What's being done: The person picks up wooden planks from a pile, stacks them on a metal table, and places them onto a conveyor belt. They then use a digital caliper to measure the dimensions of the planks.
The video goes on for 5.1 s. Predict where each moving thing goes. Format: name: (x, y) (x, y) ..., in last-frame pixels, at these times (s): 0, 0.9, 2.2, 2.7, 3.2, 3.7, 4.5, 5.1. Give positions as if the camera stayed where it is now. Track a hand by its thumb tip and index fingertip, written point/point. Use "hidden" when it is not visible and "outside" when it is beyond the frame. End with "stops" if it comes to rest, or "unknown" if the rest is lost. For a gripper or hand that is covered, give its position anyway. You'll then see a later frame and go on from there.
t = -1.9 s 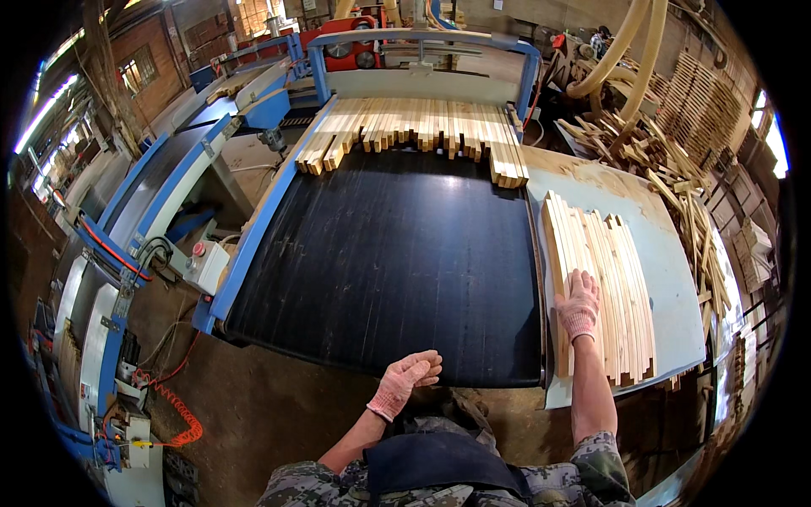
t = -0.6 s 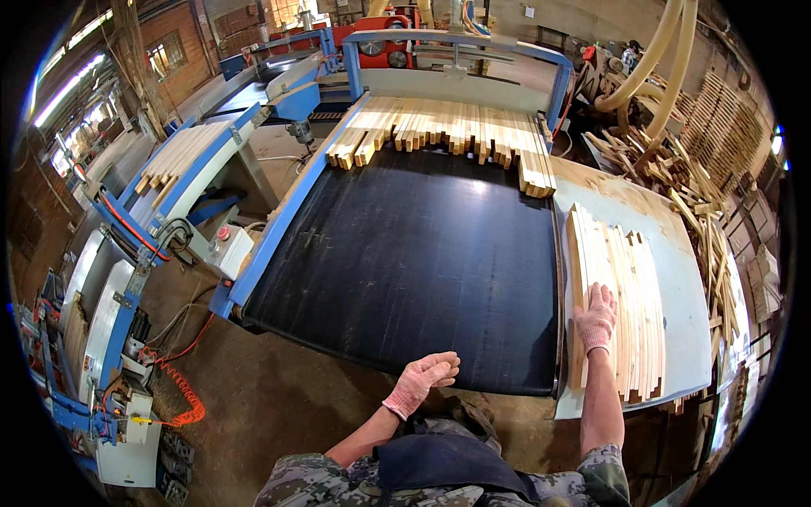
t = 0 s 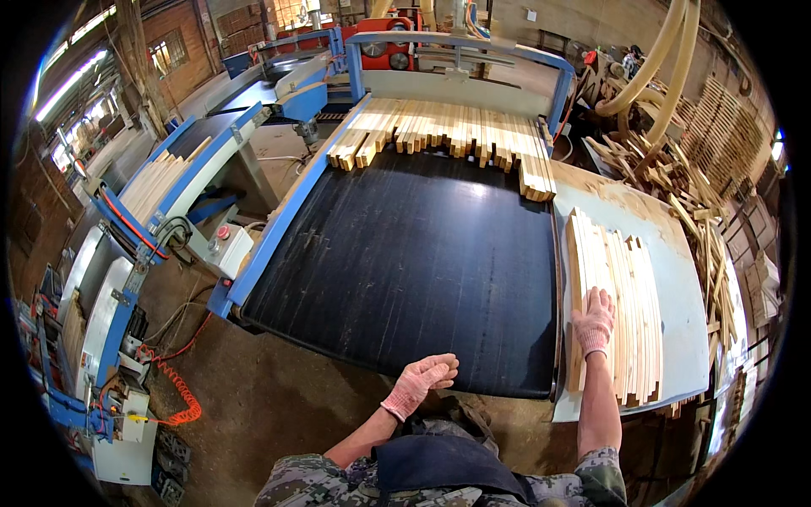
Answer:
bunch of pale wooden planks: (616, 307) (616, 307) (616, 307) (616, 307) (616, 307) (616, 307) (612, 318) (572, 319)
right hand: (578, 314)/(598, 289) (577, 314)/(599, 288) (575, 312)/(596, 289) (576, 314)/(597, 289) (572, 311)/(591, 289) (651, 312)/(667, 308) (642, 315)/(636, 337) (597, 313)/(595, 316)

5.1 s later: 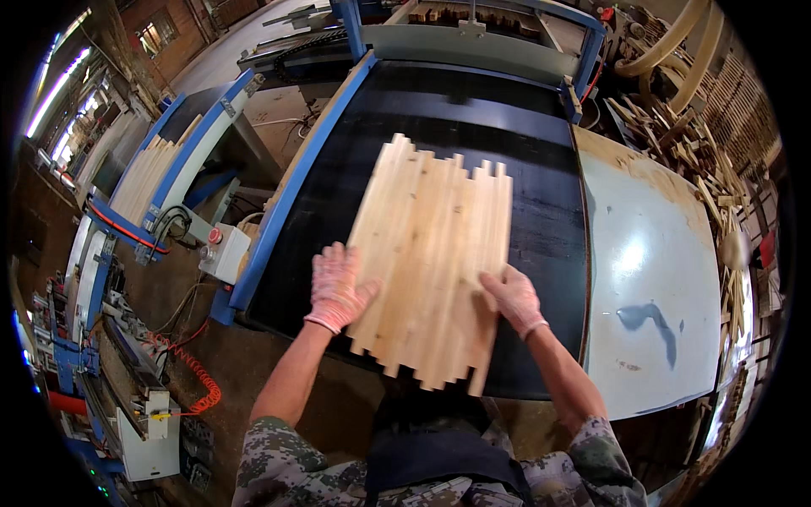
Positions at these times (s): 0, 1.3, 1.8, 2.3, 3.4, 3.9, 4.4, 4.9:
left hand: (364, 265)/(344, 227) (642, 432)/(646, 420) (675, 447)/(677, 440) (702, 454)/(700, 449) unknown
right hand: (467, 259)/(477, 265) (609, 506)/(613, 484) (625, 503)/(622, 490) (649, 502)/(647, 499) (705, 461)/(697, 462) unknown

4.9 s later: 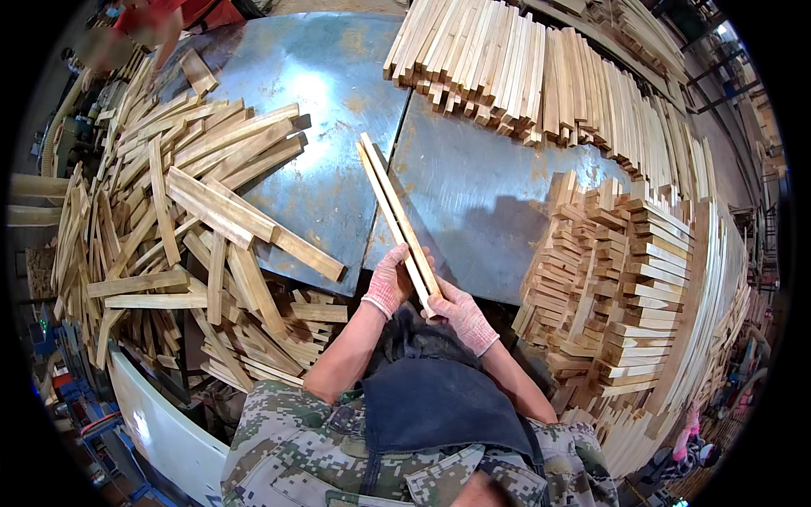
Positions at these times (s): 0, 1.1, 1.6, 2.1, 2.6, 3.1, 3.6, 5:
narrow wooden plank: (392, 224) (404, 226) (402, 226) (403, 231) (413, 232) (407, 227) (377, 176) (343, 154)
pale wooden plank: (400, 218) (417, 224) (417, 225) (422, 225) (421, 231) (415, 225) (387, 174) (395, 133)
left hand: (405, 246)/(417, 244) (434, 258)/(407, 229) (430, 256)/(405, 231) (430, 257)/(408, 234) (442, 252)/(417, 232) (436, 248)/(405, 233) (403, 202)/(378, 191) (361, 191)/(350, 184)
right hand: (433, 295)/(426, 278) (463, 290)/(451, 292) (465, 288)/(451, 293) (466, 289)/(446, 292) (460, 297)/(448, 309) (460, 285)/(444, 283) (450, 260)/(439, 253) (432, 228)/(445, 194)

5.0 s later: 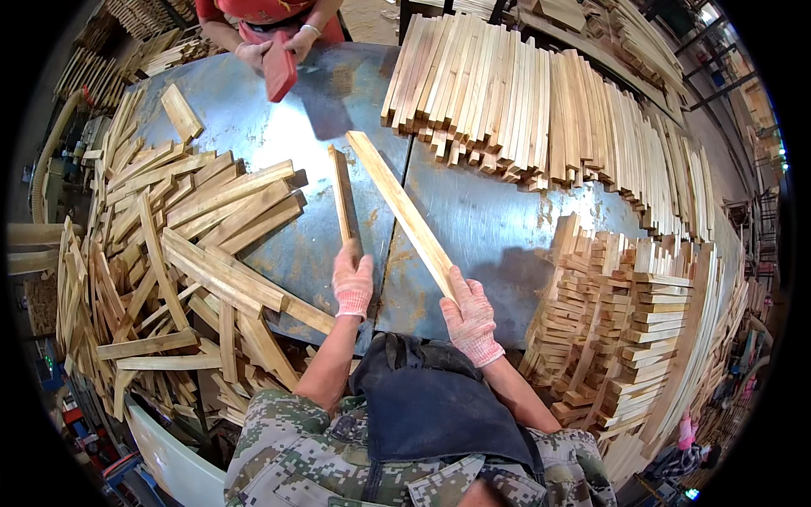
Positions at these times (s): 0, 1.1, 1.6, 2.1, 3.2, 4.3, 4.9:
pale wooden plank: (405, 218) (408, 249) (408, 247) (407, 253) (405, 264) (383, 236) (383, 233)
red plastic caliper case: (279, 68) (279, 68) (279, 68) (279, 68) (279, 68) (447, 238) (448, 258)
left hand: (367, 256)/(355, 246) (403, 238)/(421, 244) (400, 229)/(420, 243) (397, 228)/(430, 247) (393, 237)/(421, 256) (402, 273)/(383, 254) (454, 266)/(452, 263)
right hand: (445, 304)/(456, 268) (463, 324)/(475, 295) (464, 319)/(472, 293) (469, 303)/(472, 281) (459, 304)/(461, 287) (455, 281)/(472, 245) (451, 306)/(467, 272)

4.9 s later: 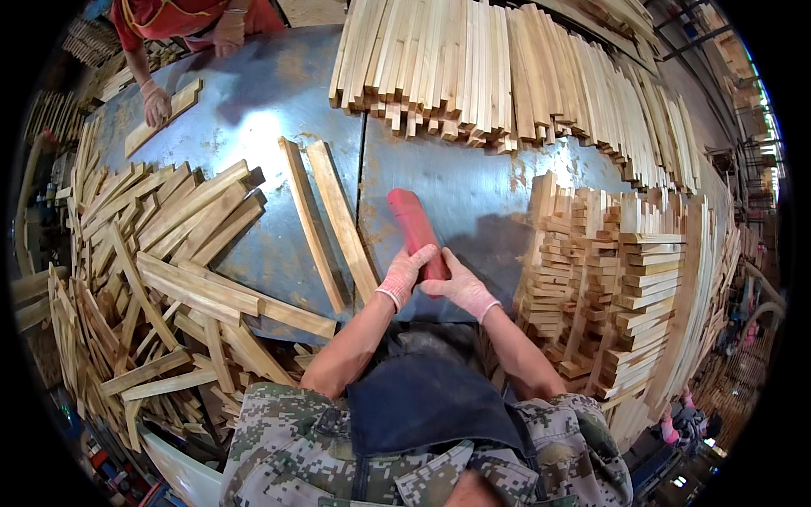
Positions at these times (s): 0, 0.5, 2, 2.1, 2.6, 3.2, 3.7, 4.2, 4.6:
red plastic caliper case: (418, 236) (406, 251) (433, 240) (434, 239) (454, 232) (455, 229) (439, 232) stops
digital caliper: hidden hidden hidden hidden (454, 211) (454, 211) (437, 211) (438, 216) (445, 264)
left hand: (425, 244)/(424, 240) (389, 258)/(405, 252) (411, 220)/(409, 227) (418, 216)/(418, 222) (440, 249)/(414, 240) (429, 249)/(421, 245) (426, 253)/(419, 242) (390, 228)/(393, 229) (379, 234)/(403, 239)
right hand: (427, 287)/(441, 248) (450, 268)/(449, 249) (441, 281)/(468, 248) (441, 279)/(463, 245) (471, 261)/(477, 242) (489, 246)/(503, 231) (444, 256)/(445, 230) (432, 261)/(426, 246) (453, 272)/(435, 251)

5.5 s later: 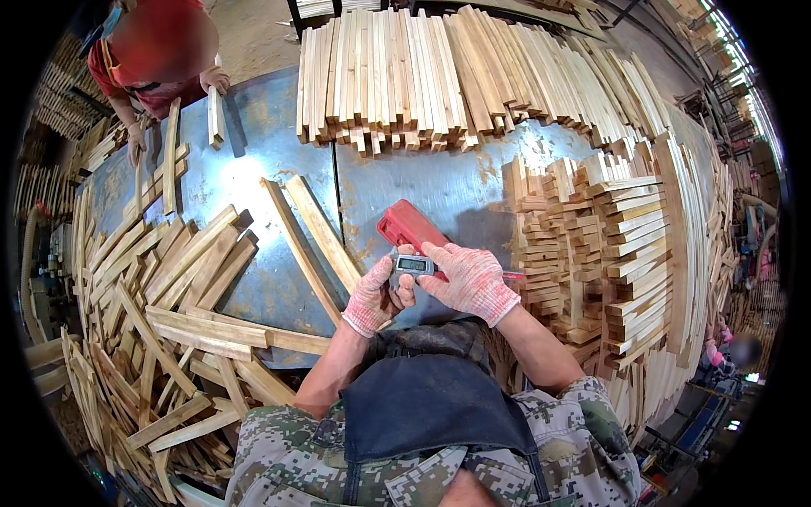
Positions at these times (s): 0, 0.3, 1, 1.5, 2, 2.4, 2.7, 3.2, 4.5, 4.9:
digital caliper: (416, 265) (416, 269) (423, 270) (417, 275) (405, 276) (407, 280) (403, 281) (403, 287) (370, 276) (373, 265)
left hand: (383, 258)/(406, 251) (389, 259)/(415, 252) (405, 257)/(410, 272) (407, 260)/(408, 274) (403, 258)/(415, 263) (411, 259)/(420, 268) (415, 260)/(423, 269) (413, 263)/(420, 274) (382, 266)/(404, 267) (402, 262)/(411, 263)
right hand: (425, 282)/(430, 244) (436, 281)/(437, 249) (437, 280)/(443, 247) (438, 281)/(443, 252) (432, 283)/(431, 261) (428, 262)/(423, 253) (430, 264)/(424, 256) (425, 269)/(416, 253) (426, 287)/(426, 249) (427, 279)/(433, 244)

